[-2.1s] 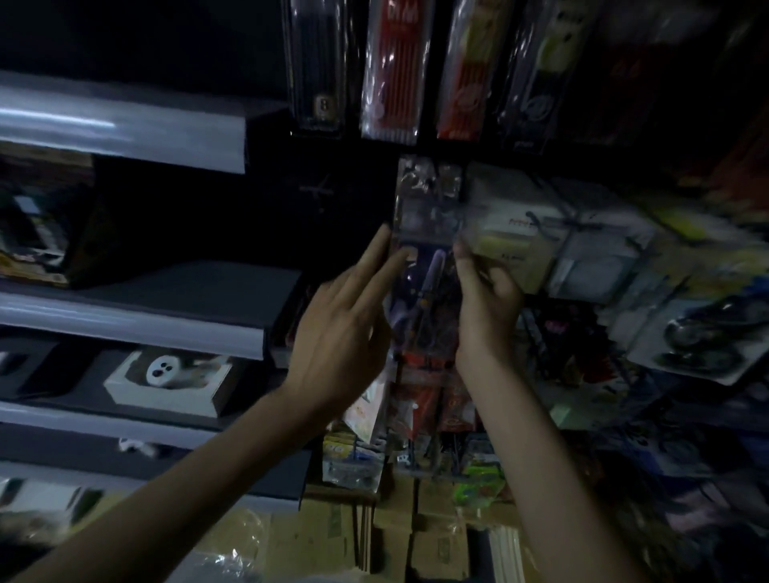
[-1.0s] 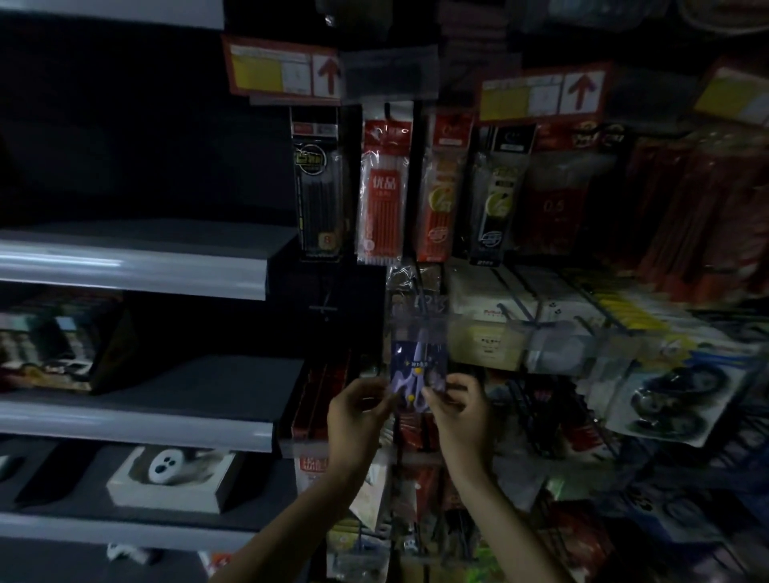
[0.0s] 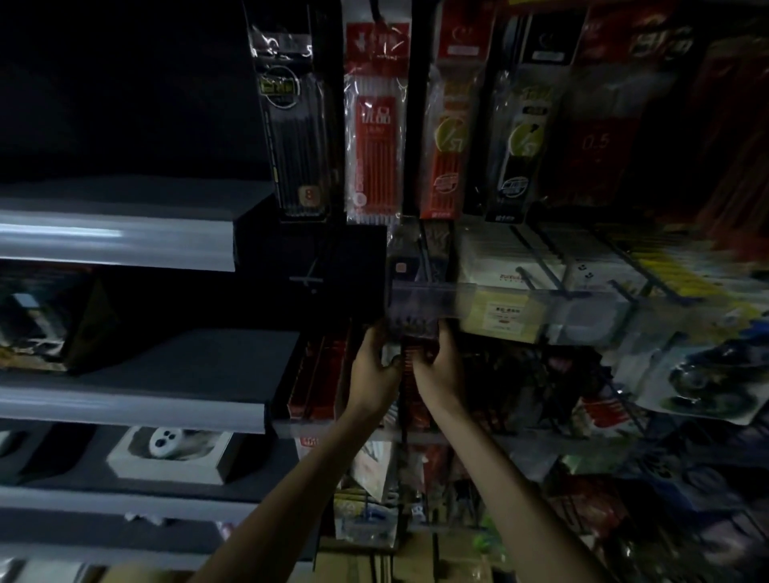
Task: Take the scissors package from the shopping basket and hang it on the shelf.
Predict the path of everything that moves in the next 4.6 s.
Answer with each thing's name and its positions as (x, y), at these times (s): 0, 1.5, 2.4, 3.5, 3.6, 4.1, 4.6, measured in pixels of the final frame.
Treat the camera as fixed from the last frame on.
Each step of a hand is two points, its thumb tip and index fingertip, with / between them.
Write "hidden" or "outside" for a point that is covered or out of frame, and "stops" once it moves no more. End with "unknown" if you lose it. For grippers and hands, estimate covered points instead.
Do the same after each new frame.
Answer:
left hand: (397, 361)/(394, 323) (393, 404)/(382, 369) outside unknown
right hand: (417, 348)/(437, 311) (427, 412)/(440, 373) outside unknown

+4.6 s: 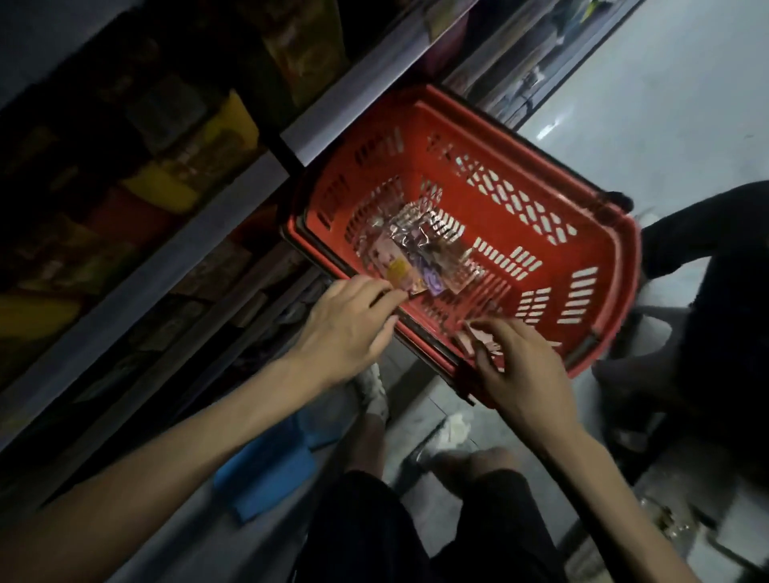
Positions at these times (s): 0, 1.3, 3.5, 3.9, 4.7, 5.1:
teal scissors package: hidden hidden (387, 207) (542, 195) hidden hidden
teal scissors package: hidden (474, 285) (537, 340) outside hidden hidden
left hand: (389, 316)/(393, 294) (416, 271)/(406, 267) (411, 231)/(415, 258) (581, 205)/(591, 214) unknown
right hand: (478, 352)/(475, 332) (477, 278)/(466, 277) (612, 347)/(578, 358) outside unknown

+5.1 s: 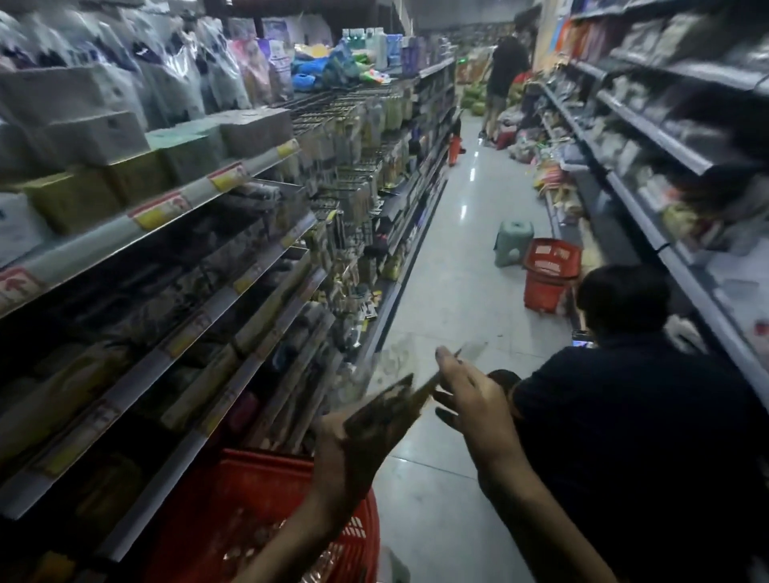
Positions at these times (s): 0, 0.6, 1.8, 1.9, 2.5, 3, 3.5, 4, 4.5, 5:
teal scissors package: (379, 403) (498, 504) hidden hidden hidden hidden hidden hidden hidden hidden
teal scissors package: (439, 379) (628, 582) hidden hidden hidden hidden hidden hidden hidden hidden
left hand: (405, 409)/(399, 401) (517, 502)/(521, 482) unknown
right hand: (433, 352)/(428, 367) (653, 547)/(641, 523) unknown

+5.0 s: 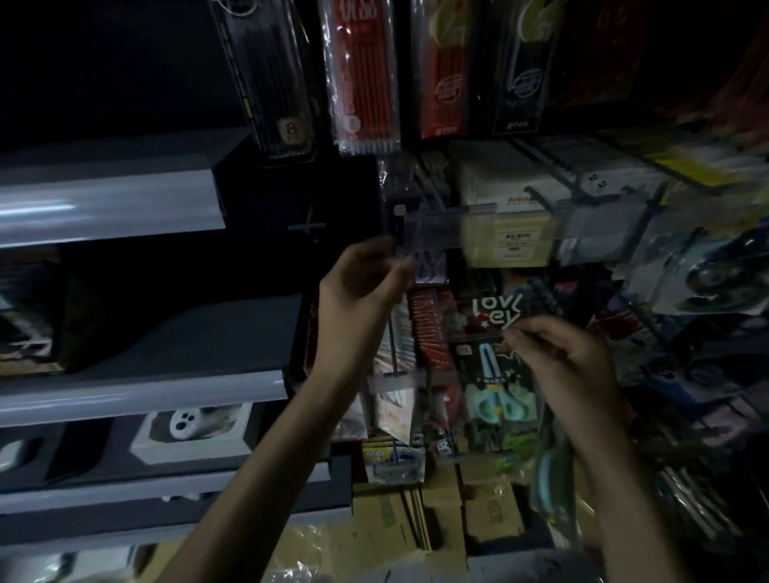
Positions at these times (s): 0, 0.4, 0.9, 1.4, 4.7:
teal scissors package: (493, 367) (507, 383) (486, 374) (465, 359) (426, 279)
teal scissors package: (553, 469) (572, 480) (550, 489) (521, 443) (469, 355)
clear plastic price tag holder: (442, 228) (446, 227) (442, 182) (442, 164) (439, 226)
left hand: (406, 263)/(395, 247) (415, 266)/(430, 265) (410, 265)/(425, 213) (408, 273)/(420, 199) (395, 326)/(413, 268)
right hand: (507, 329)/(504, 333) (519, 341)/(516, 343) (501, 328)/(499, 337) (473, 300)/(478, 302) (455, 231)/(454, 245)

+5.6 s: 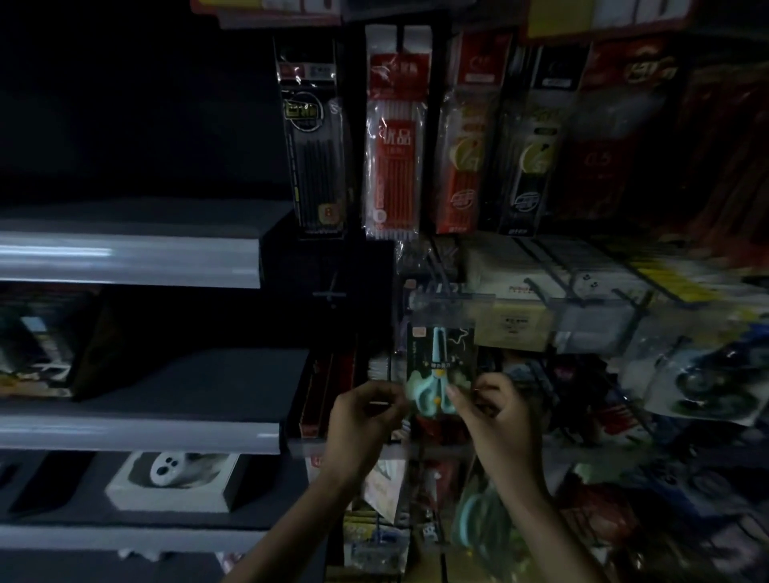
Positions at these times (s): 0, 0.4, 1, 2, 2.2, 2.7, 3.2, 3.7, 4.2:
teal scissors package: (440, 358) (435, 327) (428, 313) stops
teal scissors package: (487, 523) (454, 457) (455, 439) (461, 501) (458, 522) outside outside (497, 542) (495, 491)
left hand: (406, 402)/(408, 400) (407, 367)/(407, 362) (397, 370)/(400, 344) (430, 431)/(437, 415) (454, 512)/(468, 500) outside outside (436, 455)/(439, 439) (421, 360)/(416, 337)
right hand: (447, 387)/(465, 390) (444, 338)/(467, 345) (440, 339)/(453, 328) (463, 372)/(456, 384) (455, 376)/(454, 408) (497, 485)/(488, 482) (487, 560)/(481, 556) (510, 459)/(496, 469) (494, 427)/(491, 442)

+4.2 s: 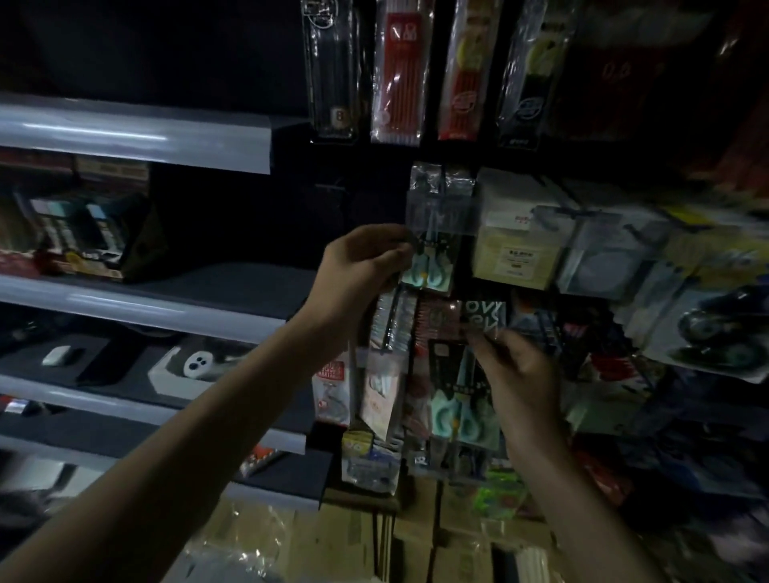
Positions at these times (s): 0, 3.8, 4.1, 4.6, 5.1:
teal scissors package: (464, 387) (432, 270) (431, 271) (434, 276) (434, 278)
clear plastic price tag holder: (442, 216) (455, 176) (440, 211) stops
left hand: (406, 255)/(406, 239) (389, 260)/(421, 200) (374, 280)/(405, 227) (395, 302)/(400, 294) (398, 312)/(398, 304)
right hand: (472, 332)/(467, 345) (449, 214)/(447, 234) (453, 217)/(458, 239) (455, 254)/(469, 251) (448, 312)/(468, 294)

